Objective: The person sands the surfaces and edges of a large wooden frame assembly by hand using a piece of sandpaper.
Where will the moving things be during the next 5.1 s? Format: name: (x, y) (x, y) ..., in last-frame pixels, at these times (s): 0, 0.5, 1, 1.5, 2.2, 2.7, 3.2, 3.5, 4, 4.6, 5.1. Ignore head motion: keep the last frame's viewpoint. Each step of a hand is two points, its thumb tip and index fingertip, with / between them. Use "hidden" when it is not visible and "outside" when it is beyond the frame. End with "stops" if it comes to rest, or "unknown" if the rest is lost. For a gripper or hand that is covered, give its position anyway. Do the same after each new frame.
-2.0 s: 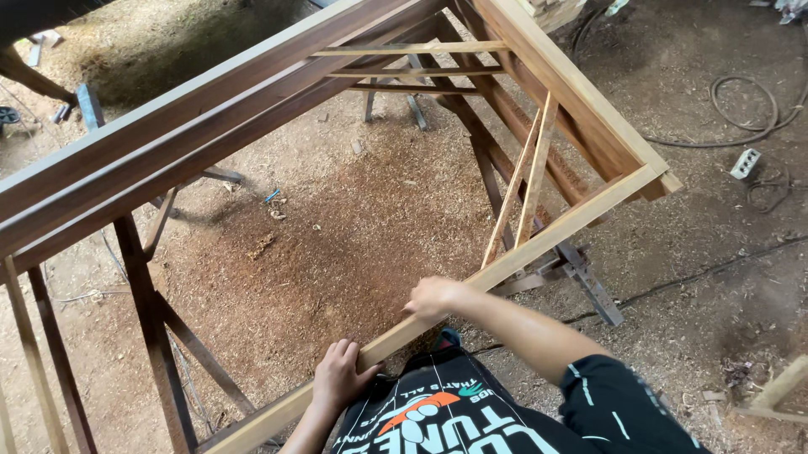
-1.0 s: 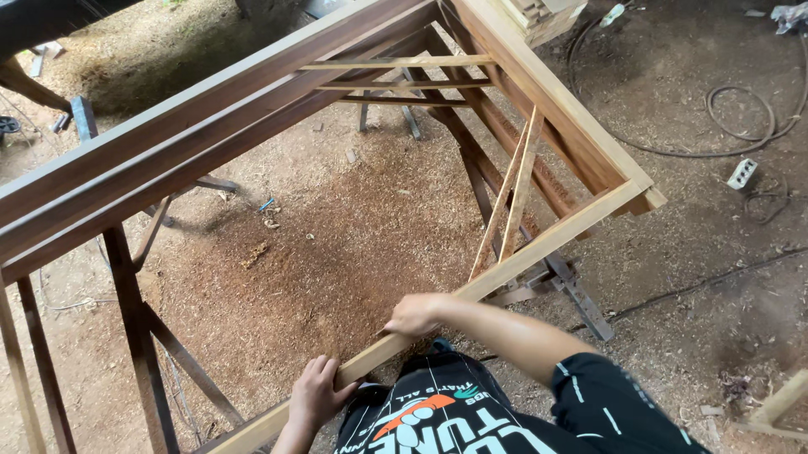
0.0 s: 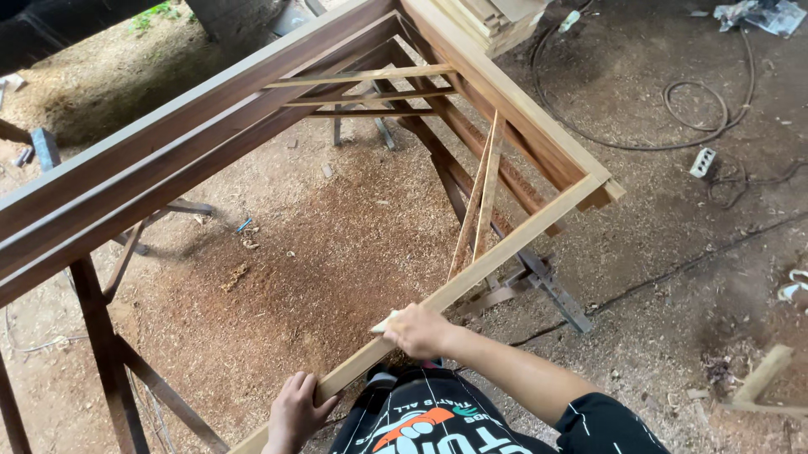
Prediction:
piece of sandpaper with pale green backing: (386, 324) (425, 286) (410, 296) (422, 283) (444, 273) (469, 256) (482, 238) (476, 242) (524, 203) (536, 211) (522, 217)
left hand: (337, 398)/(315, 387) (341, 385)/(319, 367) (364, 361)/(353, 322) (361, 359)/(353, 330) (399, 337)/(392, 301) (417, 316)/(414, 284) (417, 315)/(415, 285) (416, 315)/(414, 285) (417, 318)/(413, 289) (422, 319)/(415, 288) (425, 321)/(414, 290)
right hand: (387, 334)/(393, 333) (421, 303)/(413, 295) (400, 315)/(399, 303) (413, 302)/(417, 284) (442, 288)/(430, 278) (473, 268)/(455, 256) (486, 250)/(471, 248) (477, 254)/(473, 241) (545, 205)/(529, 210) (572, 208)/(543, 215) (517, 231)/(507, 217)

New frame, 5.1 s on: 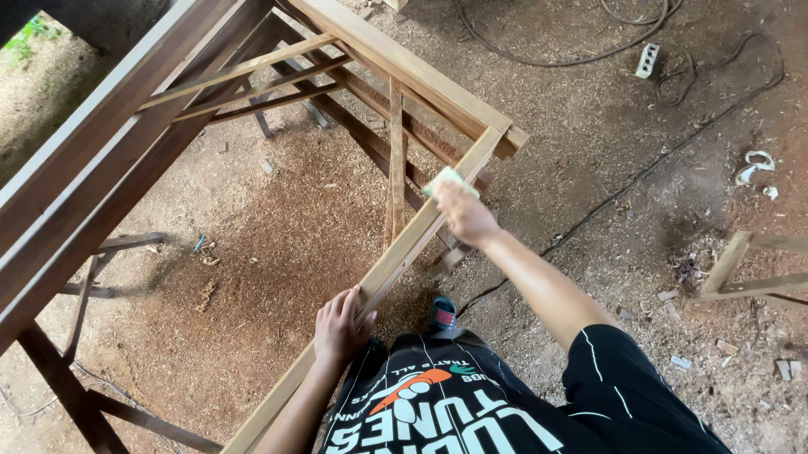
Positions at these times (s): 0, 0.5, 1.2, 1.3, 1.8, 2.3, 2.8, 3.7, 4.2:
piece of sandpaper with pale green backing: (447, 184) (449, 178) (440, 193) (458, 167) (434, 189) (414, 211) (414, 214) (431, 168) (452, 147)
left hand: (373, 315)/(354, 286) (371, 311)/(353, 284) (372, 308)/(351, 289) (371, 306)/(349, 288) (366, 305)/(344, 285) (358, 314)/(347, 282) (354, 314)/(344, 282) (382, 274)/(365, 238) (380, 273)/(367, 237)
right hand: (444, 200)/(432, 188) (450, 192)/(442, 189) (446, 204)/(432, 199) (454, 184)/(444, 177) (424, 206)/(421, 192) (400, 228)/(398, 224) (403, 234)/(399, 219) (418, 183)/(413, 174) (441, 159)/(435, 168)

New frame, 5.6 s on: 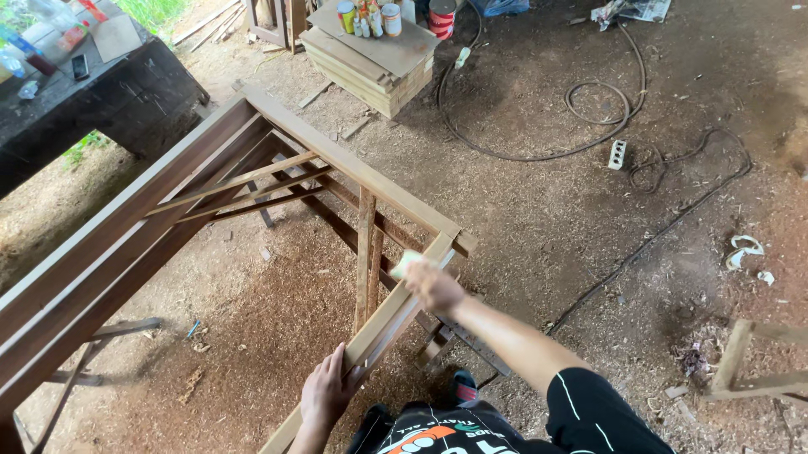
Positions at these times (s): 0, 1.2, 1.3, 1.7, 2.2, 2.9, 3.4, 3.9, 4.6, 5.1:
piece of sandpaper with pale green backing: (408, 265) (435, 270) (444, 259) (395, 318) (388, 329) (415, 291) (407, 303) (412, 306) (411, 298) (405, 302)
right hand: (412, 274)/(416, 289) (431, 274)/(430, 270) (443, 263)/(437, 260) (393, 324)/(399, 309) (385, 338)/(391, 325) (417, 294)/(412, 294) (408, 308)/(400, 304) (417, 309)/(402, 309) (412, 302)/(398, 312) (405, 300)/(393, 310)

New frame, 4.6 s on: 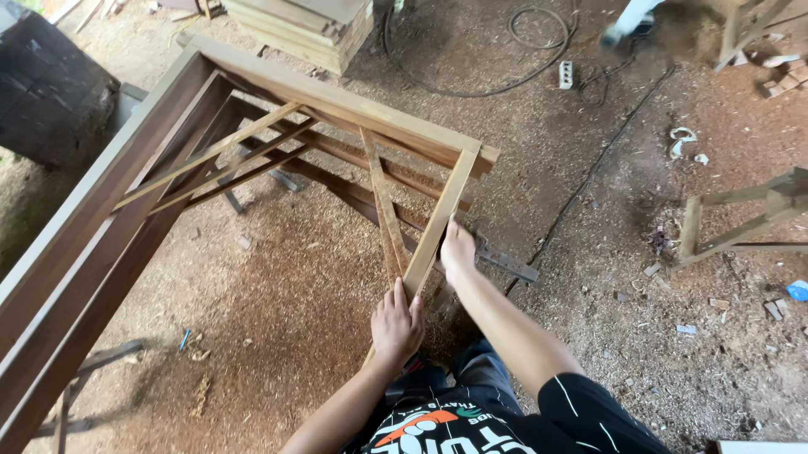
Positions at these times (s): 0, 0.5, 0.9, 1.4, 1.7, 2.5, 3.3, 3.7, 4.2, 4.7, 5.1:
piece of sandpaper with pale green backing: (452, 221) (444, 228) (457, 208) (457, 207) (452, 222) (468, 191) (463, 151) (472, 153) (482, 155) (477, 155) (475, 152)
left hand: (417, 297)/(395, 277) (418, 299)/(393, 278) (416, 296)/(392, 277) (418, 296)/(392, 278) (423, 290)/(398, 275) (439, 258)/(415, 244) (438, 262)/(414, 248) (441, 259)/(418, 245) (443, 258)/(419, 246) (439, 255)/(417, 243) (439, 253)/(414, 243)
right hand: (454, 224)/(442, 238) (445, 225)/(433, 240) (456, 209)/(438, 220) (457, 209)/(439, 228) (453, 222)/(438, 233) (467, 196)/(450, 210) (456, 166)/(456, 154) (466, 171)/(463, 159) (477, 172)/(472, 160) (474, 173)/(468, 159) (469, 168)/(466, 155)

